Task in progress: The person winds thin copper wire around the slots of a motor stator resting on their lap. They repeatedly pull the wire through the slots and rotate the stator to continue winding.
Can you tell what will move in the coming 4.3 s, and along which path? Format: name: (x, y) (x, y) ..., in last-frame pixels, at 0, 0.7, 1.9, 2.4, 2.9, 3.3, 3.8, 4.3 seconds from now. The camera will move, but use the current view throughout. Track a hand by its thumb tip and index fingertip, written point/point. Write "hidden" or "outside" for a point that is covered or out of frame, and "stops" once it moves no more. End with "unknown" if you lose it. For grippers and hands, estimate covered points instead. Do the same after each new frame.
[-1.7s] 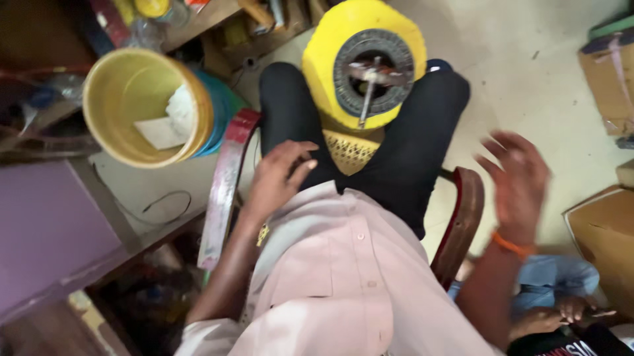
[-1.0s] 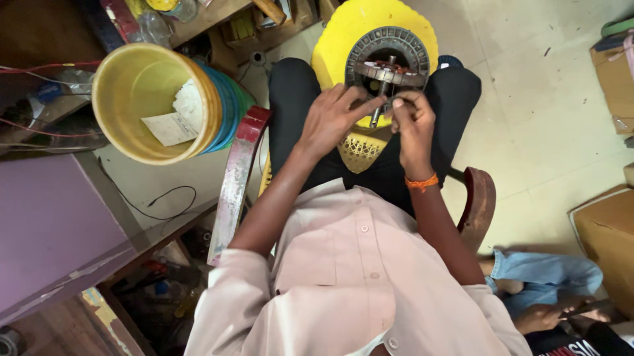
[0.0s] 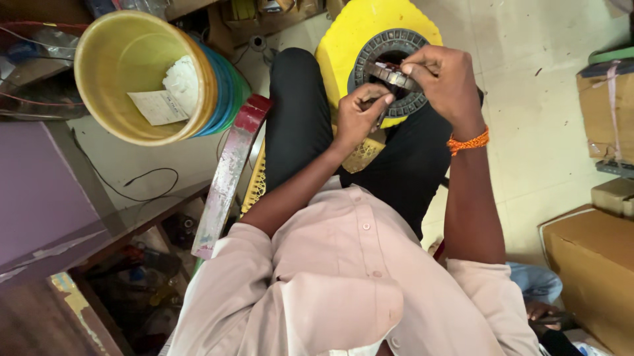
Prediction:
motor stator with metal shaft: (393, 77) (400, 80) (377, 86) (379, 88) (387, 84) (393, 86) stops
thin copper wire: (400, 68) (426, 82) hidden hidden (395, 77) (406, 71) (425, 84) (396, 103)
left hand: (390, 97)/(390, 95) (389, 103)/(391, 86) (345, 94)/(370, 97) (358, 120)/(362, 116) (374, 102)/(374, 103) (380, 96)/(382, 99) (392, 102)/(422, 70) (393, 103)/(428, 73)
right hand: (407, 66)/(406, 64) (434, 76)/(436, 75) (360, 121)/(362, 117) (387, 128)/(390, 122) (400, 75)/(402, 74) (414, 68)/(416, 67) (438, 86)/(436, 84) (399, 110)/(403, 107)

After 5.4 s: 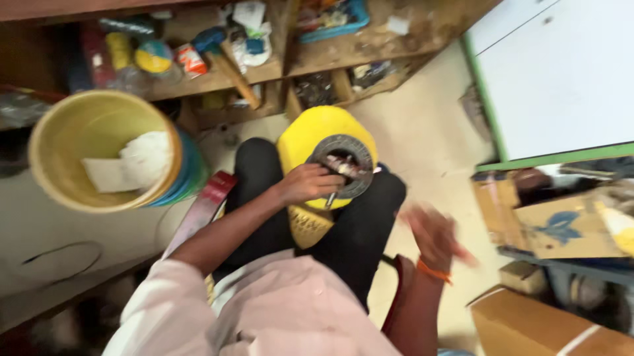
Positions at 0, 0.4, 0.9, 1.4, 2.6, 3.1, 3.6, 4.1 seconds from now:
motor stator with metal shaft: (344, 170) (343, 166) (340, 163) (340, 169) (341, 177) (339, 177) (335, 173) (331, 172)
thin copper wire: hidden hidden hidden hidden (358, 179) (340, 195) (336, 208) (341, 187)
left hand: (326, 190)/(336, 187) (333, 184)/(334, 181) (329, 182)/(330, 178) (325, 189)/(333, 185) (334, 189)/(343, 168) (334, 183)/(349, 163) (324, 197)/(327, 193) (330, 196)/(331, 190)
right hand: (430, 240)/(415, 230) (362, 193)/(364, 184) (343, 184)/(342, 177) (342, 195)/(343, 192) (367, 180)/(367, 180) (343, 200)/(344, 195) (342, 209)/(345, 206) (347, 186)/(347, 184)

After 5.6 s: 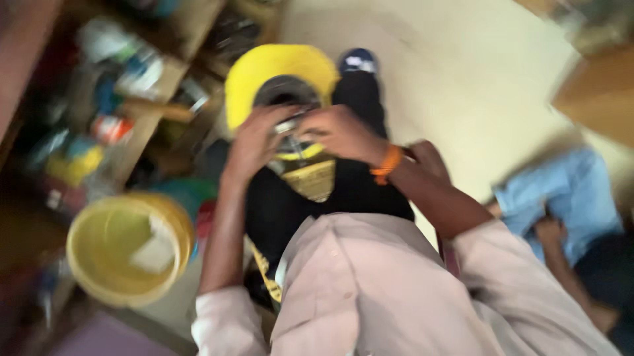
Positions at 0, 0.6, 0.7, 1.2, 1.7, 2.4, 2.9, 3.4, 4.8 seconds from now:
motor stator with metal shaft: (289, 125) (266, 118) (262, 116) (246, 116) (241, 116) (246, 121) (258, 129) (281, 136) (302, 118)
left hand: (284, 136)/(292, 109) (255, 130)/(251, 122) (249, 129)/(252, 124) (243, 128)/(241, 128) (240, 128)/(238, 127) (246, 132)/(244, 132) (257, 136)/(257, 136) (279, 146)/(275, 150) (307, 142)/(308, 142)
right hand: (303, 140)/(297, 134) (292, 148)/(272, 138) (288, 145)/(268, 138) (282, 148)/(258, 138) (277, 142)/(257, 137) (274, 145)/(253, 141) (288, 153)/(267, 148) (306, 167)/(293, 153) (335, 151)/(323, 144)

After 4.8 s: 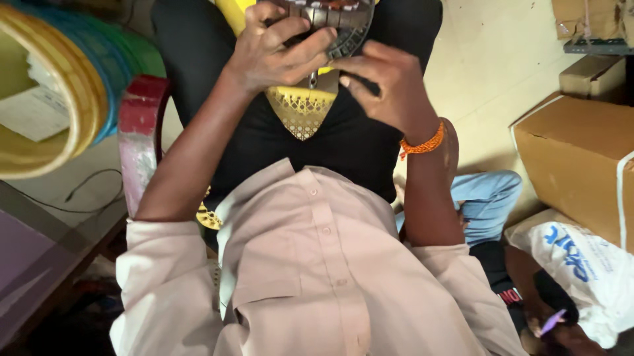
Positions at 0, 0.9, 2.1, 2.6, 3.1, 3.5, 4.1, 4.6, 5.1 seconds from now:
motor stator with metal shaft: (322, 15) outside (331, 6) outside (327, 3) outside outside outside (320, 2)
thin copper wire: (330, 67) outside (342, 36) hidden hidden hidden (335, 34) (343, 44) (326, 60)
left hand: (314, 51)/(316, 52) (323, 23)/(302, 22) (328, 18)/outside (320, 26)/(333, 16) (326, 41)/(328, 30) (326, 8)/(322, 4) (326, 40)/(325, 28) (317, 42)/(319, 32) (310, 51)/(310, 41)
right hand: (345, 80)/(336, 64) outside (353, 44)/(348, 39) (349, 47)/(348, 38) (371, 22)/(371, 25) outside (343, 29)/(347, 20) (358, 43)/(360, 32) (339, 60)/(351, 54)

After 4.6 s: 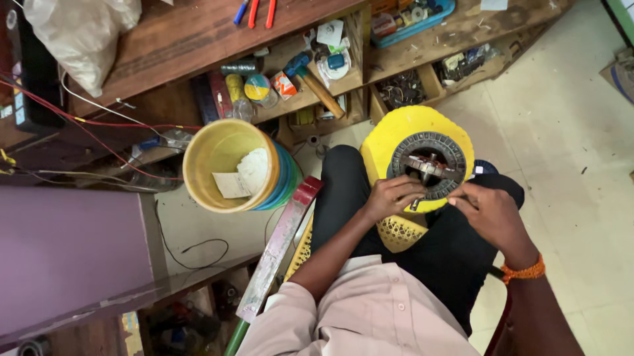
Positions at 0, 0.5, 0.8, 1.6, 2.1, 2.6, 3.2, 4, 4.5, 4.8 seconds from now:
thin copper wire: (440, 201) (427, 203) (441, 188) (437, 157) (444, 158) (480, 172) (438, 206) (441, 194) (429, 212) (417, 211)
left hand: (419, 197)/(422, 191) (413, 201)/(415, 194) (427, 200)/(425, 195) (421, 182)/(423, 183) (416, 182)/(419, 185) (432, 187)/(454, 163) (433, 187)/(463, 157) (431, 186)/(449, 162) (431, 187)/(451, 162) (418, 188)/(431, 188)
right hand: (452, 202)/(454, 196) (436, 205)/(446, 204) (450, 182)/(454, 184) (440, 151)/(443, 152) (451, 153)/(454, 149) (499, 172)/(494, 172) (444, 212)/(441, 208) (450, 203)/(442, 201) (448, 220)/(435, 214) (437, 217)/(424, 209)

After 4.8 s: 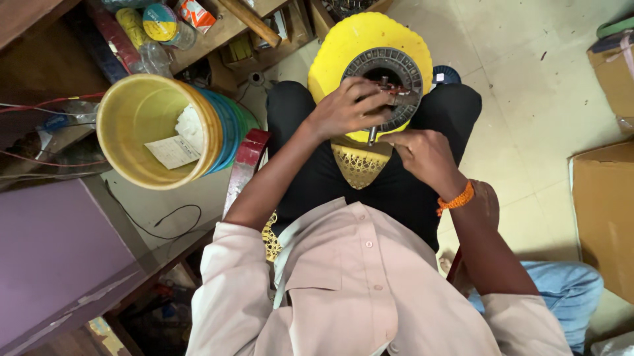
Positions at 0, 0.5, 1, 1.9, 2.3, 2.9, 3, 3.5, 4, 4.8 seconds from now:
thin copper wire: (376, 140) (387, 97) (395, 77) (406, 115) (388, 130) (391, 107) (389, 91) (421, 76) (425, 92) (390, 131)
left hand: (374, 114)/(388, 113) (377, 118)/(373, 110) (383, 104)/(384, 103) (388, 106)/(409, 65) (380, 113)/(403, 103) (384, 119)/(380, 114) (385, 114)/(383, 112) (382, 106)/(381, 106) (385, 106)/(409, 70) (380, 116)/(391, 110)
right hand: (398, 142)/(383, 137) (394, 96)/(399, 95) (399, 71)/(401, 68) (412, 119)/(414, 120) (391, 133)/(392, 129) (400, 96)/(401, 95) (397, 84)/(400, 83) (428, 68)/(431, 66) (438, 91)/(436, 87) (397, 133)/(398, 127)

